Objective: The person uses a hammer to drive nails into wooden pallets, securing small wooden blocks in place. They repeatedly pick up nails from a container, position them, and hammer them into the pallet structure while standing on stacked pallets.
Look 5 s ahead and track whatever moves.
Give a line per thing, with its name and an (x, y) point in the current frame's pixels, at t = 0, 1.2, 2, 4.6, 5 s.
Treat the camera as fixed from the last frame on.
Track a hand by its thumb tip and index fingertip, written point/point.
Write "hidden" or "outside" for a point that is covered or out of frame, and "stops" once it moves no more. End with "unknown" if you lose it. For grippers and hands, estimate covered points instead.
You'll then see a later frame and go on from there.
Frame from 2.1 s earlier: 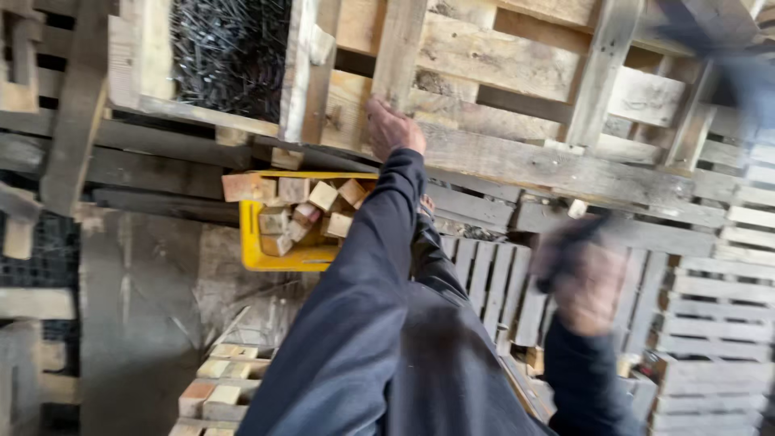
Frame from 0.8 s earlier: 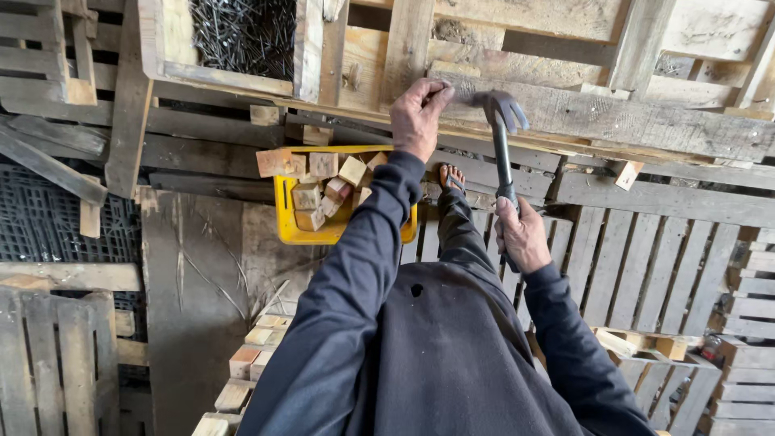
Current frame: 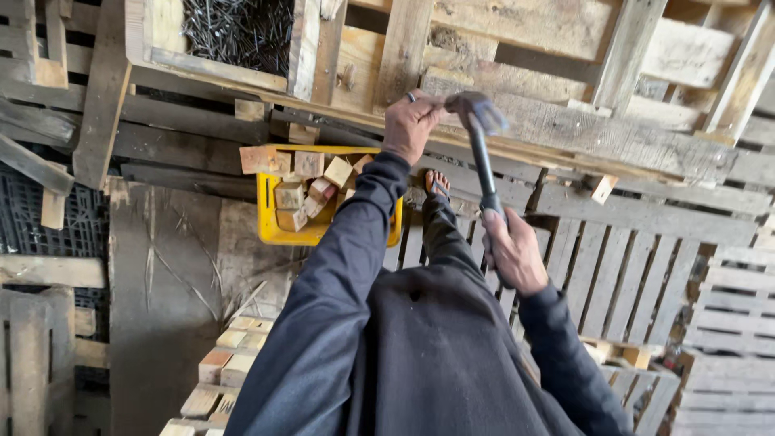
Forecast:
claw hammer with black grip: (486, 179) (697, 191) (495, 162) hidden hidden
grey plank with attached blocks: (579, 130) (579, 130) (579, 130) (198, 422) outside
left hand: (448, 110)/(446, 96) (432, 125)/(432, 60) (434, 115)/(434, 45) (265, 409)/(269, 424) (242, 426)/outside
right hand: (489, 216)/(487, 226) (702, 256)/(632, 213) (503, 202)/(496, 216) (321, 335)/(316, 327) (314, 298)/(321, 283)

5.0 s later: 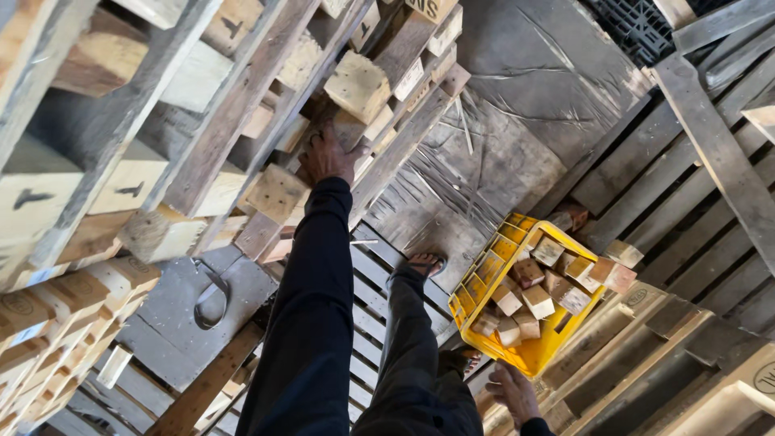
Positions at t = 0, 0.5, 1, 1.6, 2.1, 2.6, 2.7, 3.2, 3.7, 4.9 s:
left hand: (370, 147)/(327, 117) (374, 105)/(360, 63) (470, 238)/(458, 214) outside outside outside outside outside outside outside
right hand: (493, 356)/(489, 350) (479, 337)/(471, 334) (506, 350)/(499, 340) outside outside outside outside outside unknown

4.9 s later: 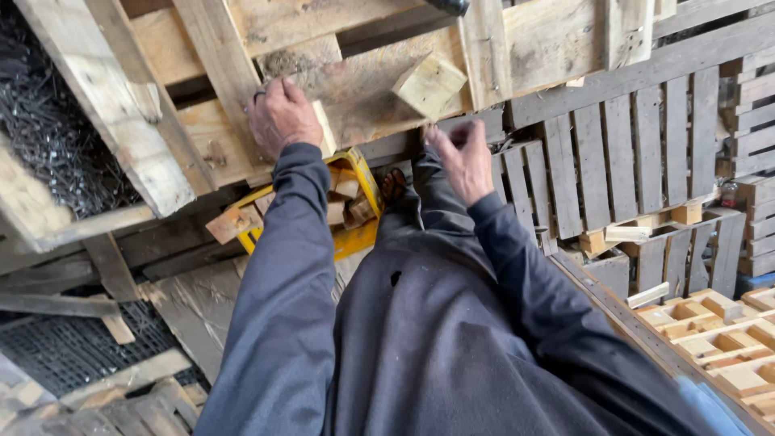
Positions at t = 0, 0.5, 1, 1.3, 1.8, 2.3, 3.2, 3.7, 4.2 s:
pale wooden block with nail holes: (320, 128) (320, 128) (319, 122) (321, 125) (320, 128) (320, 131) (301, 136) stops
pale greenish wooden block: (430, 86) (439, 90) (453, 78) (456, 78) (456, 83) (438, 102) (452, 100) (448, 100) (445, 105)
left hand: (289, 80)/(287, 80) (288, 80)/(285, 83) (286, 78)/(284, 77) (286, 78)/(284, 78) (286, 80)/(285, 83) (294, 78)/(269, 62) (438, 137)/(445, 71) (434, 143)/(415, 69) (433, 144)/(418, 81)
right hand: (436, 124)/(455, 126) (446, 130)/(460, 61) (480, 110)/(457, 43) (475, 115)/(474, 27) (485, 116)/(480, 43) (429, 148)/(476, 101) (454, 148)/(463, 125) (468, 144)/(481, 130) (471, 134)/(487, 109)

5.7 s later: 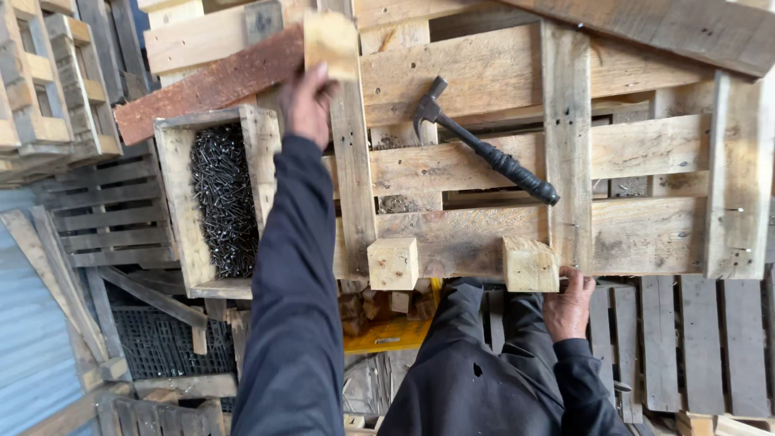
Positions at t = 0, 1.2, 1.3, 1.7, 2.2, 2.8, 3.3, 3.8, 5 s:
tan rough-cut wooden block: (331, 46) (678, 264) (679, 263) (673, 257) (679, 261) (689, 252) (689, 252) (689, 252) hidden
orange-brown weathered plank: (642, 24) (642, 24) (642, 24) (642, 24) (642, 24) (642, 24) (642, 24) hidden (548, 203)
left hand: (322, 71)/(315, 60) (661, 300)/(660, 222) (649, 302)/(636, 219) (639, 288)/(640, 224) (634, 289)/(641, 227) (607, 333)/(595, 300) (586, 231)/(579, 212) (581, 238)/(579, 219) (500, 247)/(502, 250)
right hand: (548, 281)/(561, 264) outside outside (678, 289)/(715, 228) (682, 286)/(710, 225) (669, 333)/(692, 312) (643, 171)/(644, 154) unknown

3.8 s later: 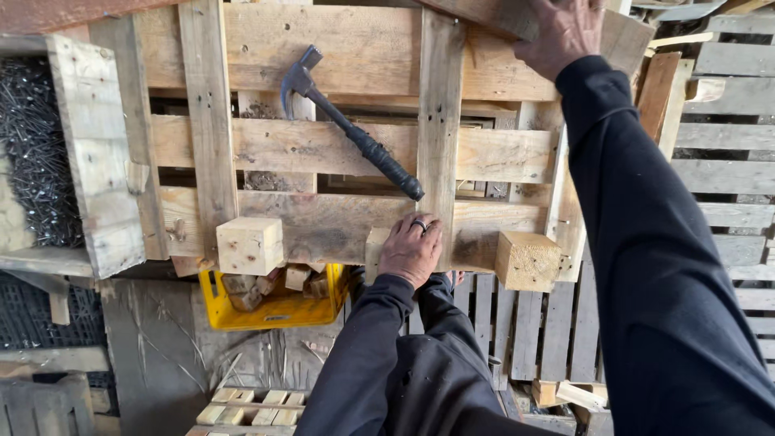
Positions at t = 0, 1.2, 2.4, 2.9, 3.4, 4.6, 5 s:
orange-brown weathered plank: hidden (429, 213) (384, 239) (369, 251) (369, 259) (372, 264) (387, 278)
left hand: (439, 240)/(439, 222) (345, 247)/(351, 249) (331, 292)/(329, 244) (476, 313)/(494, 256) (498, 310)/(522, 262) (502, 307)/(526, 260) (505, 321)/(532, 277)

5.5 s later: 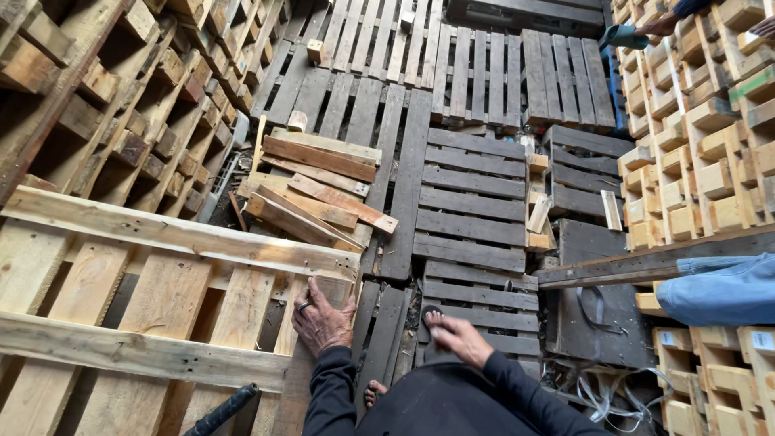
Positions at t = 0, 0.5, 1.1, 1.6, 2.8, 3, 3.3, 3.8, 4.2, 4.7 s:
left hand: (354, 300)/(309, 278) (345, 299)/(301, 278) (397, 320)/(358, 318) (328, 305)/(294, 292) (312, 425)/(299, 426) outside outside outside outside outside
right hand: (434, 333)/(425, 323) (585, 186)/(558, 184) (426, 326)/(420, 328) (376, 288)/(366, 289) (336, 387)/(332, 386) outside outside outside outside outside

